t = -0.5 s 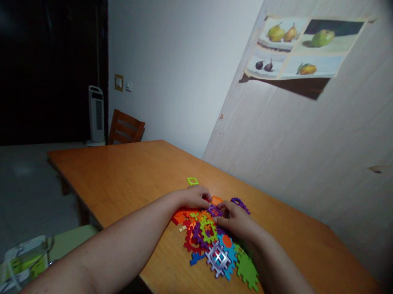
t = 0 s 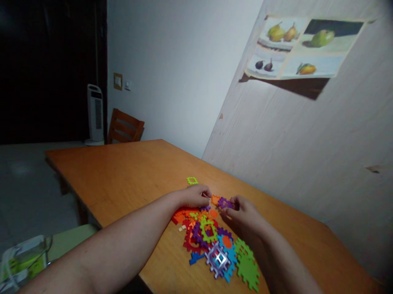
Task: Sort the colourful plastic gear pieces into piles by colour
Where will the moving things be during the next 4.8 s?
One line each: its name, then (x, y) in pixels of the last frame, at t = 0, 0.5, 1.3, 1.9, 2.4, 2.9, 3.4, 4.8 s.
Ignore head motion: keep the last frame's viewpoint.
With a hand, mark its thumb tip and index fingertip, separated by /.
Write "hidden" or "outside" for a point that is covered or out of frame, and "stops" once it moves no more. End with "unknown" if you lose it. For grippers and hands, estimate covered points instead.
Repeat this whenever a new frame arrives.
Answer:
purple gear frame: (226, 204) (241, 204) (243, 206) (245, 208) (245, 208) hidden hidden hidden
light purple solid gear: (205, 207) (205, 207) (205, 207) (205, 207) (206, 205) (216, 200) hidden (238, 204)
left hand: (206, 205)/(210, 203) (211, 205)/(215, 205) (203, 192)/(205, 194) (209, 197)/(207, 200) (210, 190)/(205, 197) (210, 187)/(204, 194) (206, 198)/(207, 201) (207, 201)/(205, 203)
right hand: (225, 210)/(231, 209) (237, 208)/(241, 205) unknown

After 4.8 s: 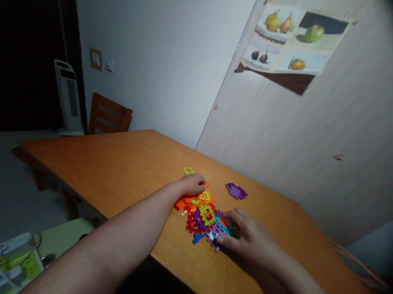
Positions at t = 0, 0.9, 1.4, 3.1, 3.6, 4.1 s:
shiny purple grid gear: (216, 235) (244, 202) (241, 202) hidden hidden hidden
dark purple gear frame: (200, 220) (200, 220) (200, 220) hidden (238, 193) (238, 193)
right hand: (219, 236)/(219, 221) (245, 205)/(245, 204) (238, 207)/(236, 202) unknown

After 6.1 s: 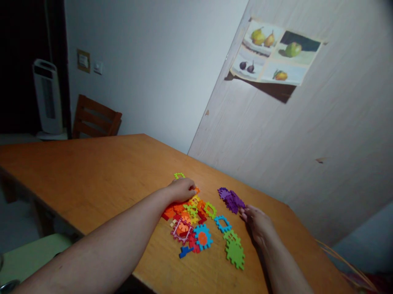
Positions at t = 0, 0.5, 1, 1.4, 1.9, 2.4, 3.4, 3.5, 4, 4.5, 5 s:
purple toothed piece: (239, 205) (233, 204) (234, 196) (234, 196) hidden hidden hidden hidden hidden hidden hidden
lime green gear frame: (210, 210) (210, 210) (210, 210) (210, 210) (210, 210) (210, 210) (210, 209) (212, 205) (182, 176) (181, 184) (181, 183)
orange gear frame: hidden hidden (196, 191) (196, 191) (200, 199) stops
left hand: (195, 193)/(192, 194) (195, 192)/(193, 194) (191, 189)/(194, 190) (187, 182)/(189, 181) (196, 198)/(198, 198) (178, 182)/(181, 177) (206, 214)/(208, 209) (210, 207)/(206, 208) (179, 171)/(176, 178) (177, 186)/(175, 188) (194, 214)/(194, 207)
right hand: (246, 210)/(248, 209) (237, 209)/(234, 207) (238, 206)/(234, 202) (235, 204)/(232, 207) (233, 205)/(230, 209) stops

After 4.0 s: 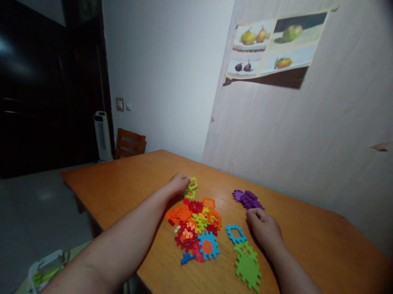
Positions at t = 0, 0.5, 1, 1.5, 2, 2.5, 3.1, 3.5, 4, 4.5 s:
lime green gear piece: (201, 220) (201, 220) (201, 220) (204, 221) (205, 207) (193, 194) (183, 181) stops
green solid gear: (248, 270) (248, 270) (248, 270) (248, 270) (248, 270) (248, 270) (249, 271) (236, 249) (228, 232) (205, 190)
left hand: (189, 179)/(187, 186) (188, 194)/(186, 196) (201, 221)/(201, 214) (198, 219)/(199, 218) (198, 208)/(197, 207) (189, 180)/(186, 183) (207, 199)/(206, 200) (210, 201)/(209, 203) (221, 219)/(220, 219) (205, 194)/(204, 192)
right hand: (250, 213)/(249, 220) (250, 214)/(248, 219) (250, 213)/(248, 219) (249, 213)/(248, 219) (249, 213)/(248, 219) (249, 215)/(248, 220) (238, 248)/(248, 242) (234, 252)/(245, 241) (233, 230)/(240, 228) (237, 211)/(240, 218)

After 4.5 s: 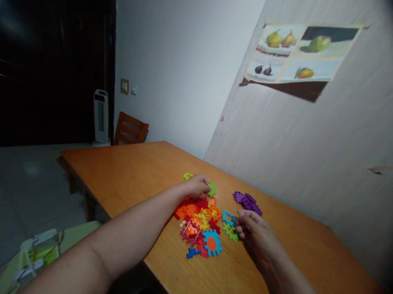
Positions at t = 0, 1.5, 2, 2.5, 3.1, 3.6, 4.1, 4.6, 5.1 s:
green solid gear: (211, 189) (194, 171) stops
green grid gear: (232, 232) (230, 222) (199, 180) (189, 175) stops
light blue gear frame: (229, 218) (229, 218) (229, 218) (228, 221) (236, 222) (238, 219) (230, 209) (216, 193) (216, 193)
left hand: (209, 192)/(208, 190) (226, 213)/(223, 213) (199, 178)/(197, 180) (205, 188)/(205, 191) (209, 198)/(212, 198) (211, 193)/(212, 192) (201, 181)/(200, 182) (202, 178)/(201, 180) (205, 184)/(204, 186)
right hand: (240, 212)/(241, 218) (236, 216)/(240, 220) (242, 211)/(243, 218) (227, 225)/(231, 225) (234, 228)/(238, 225) (235, 223)/(238, 220) (228, 212)/(234, 212) (226, 198)/(228, 202) (215, 258)/(217, 237)

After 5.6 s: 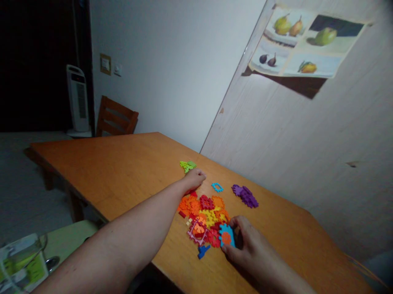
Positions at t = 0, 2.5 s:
light blue solid gear: (227, 238) (214, 183)
right hand: (228, 247)/(229, 233) (230, 216)/(231, 216)

